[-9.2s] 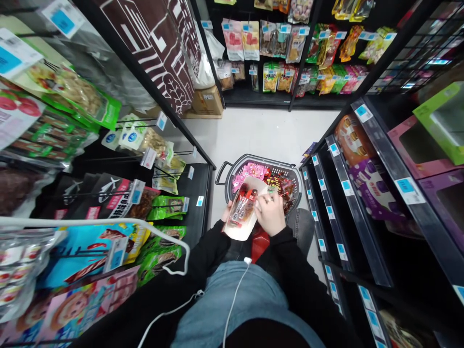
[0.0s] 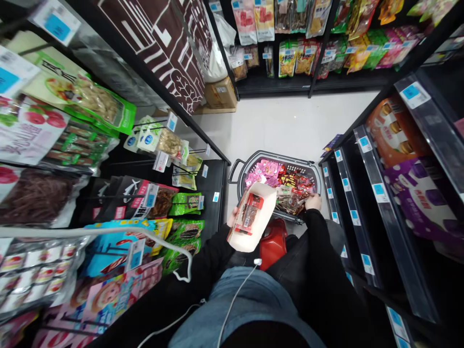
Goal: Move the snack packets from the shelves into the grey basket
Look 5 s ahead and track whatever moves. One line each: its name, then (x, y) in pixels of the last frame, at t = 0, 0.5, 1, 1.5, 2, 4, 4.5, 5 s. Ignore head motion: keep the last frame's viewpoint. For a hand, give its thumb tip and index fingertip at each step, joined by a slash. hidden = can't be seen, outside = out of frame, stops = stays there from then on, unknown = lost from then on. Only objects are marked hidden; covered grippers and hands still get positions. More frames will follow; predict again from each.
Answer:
clear red meat snack packet: hidden (255, 205) (295, 229) (316, 209) (296, 202) (295, 201) (295, 201) hidden
clear red meat snack packet: hidden hidden (253, 212) (252, 213) (252, 212) hidden (305, 197) hidden
right hand: (306, 192)/(308, 192) (249, 214)/(255, 204) (300, 226)/(298, 225) (320, 199)/(314, 208) (299, 200)/(302, 200) unknown

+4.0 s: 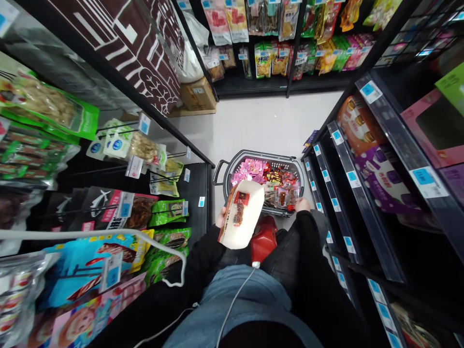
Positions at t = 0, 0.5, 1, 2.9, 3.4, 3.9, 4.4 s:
white and red cardboard snack box: (242, 215) (243, 213) (245, 212) (294, 215) outside (416, 320) hidden
clear red meat snack packet: (239, 210) (241, 206) (243, 201) hidden hidden hidden hidden

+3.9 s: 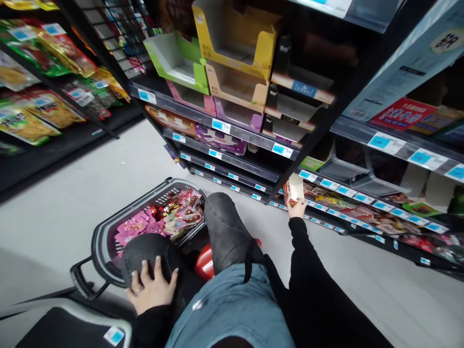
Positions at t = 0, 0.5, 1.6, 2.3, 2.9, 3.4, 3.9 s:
stack of cream snack packets: hidden hidden hidden (306, 206) (267, 170) (264, 163) (262, 161)
left hand: (175, 267)/(158, 260) (174, 262)/(157, 257) (174, 265)/(155, 260) (173, 267)/(156, 261) (166, 277)/(152, 266) stops
right hand: (289, 201)/(296, 199) (287, 187)/(290, 185) (302, 190)/(301, 190) (304, 233)/(306, 232) (260, 186)/(264, 186) (261, 178)/(262, 177) (264, 161)/(270, 159)

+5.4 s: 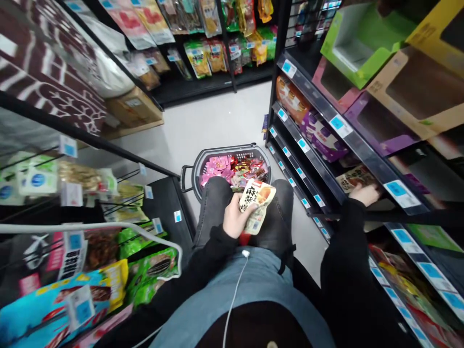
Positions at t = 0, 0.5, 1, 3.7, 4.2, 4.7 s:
cream snack packet with black lettering: (256, 204) (255, 185) (255, 165) (255, 165) hidden hidden
right hand: (358, 186)/(369, 183) (360, 183)/(358, 182) (321, 187)/(322, 189) (327, 184)/(326, 182) (360, 182)/(364, 184) (366, 181)/(366, 183)

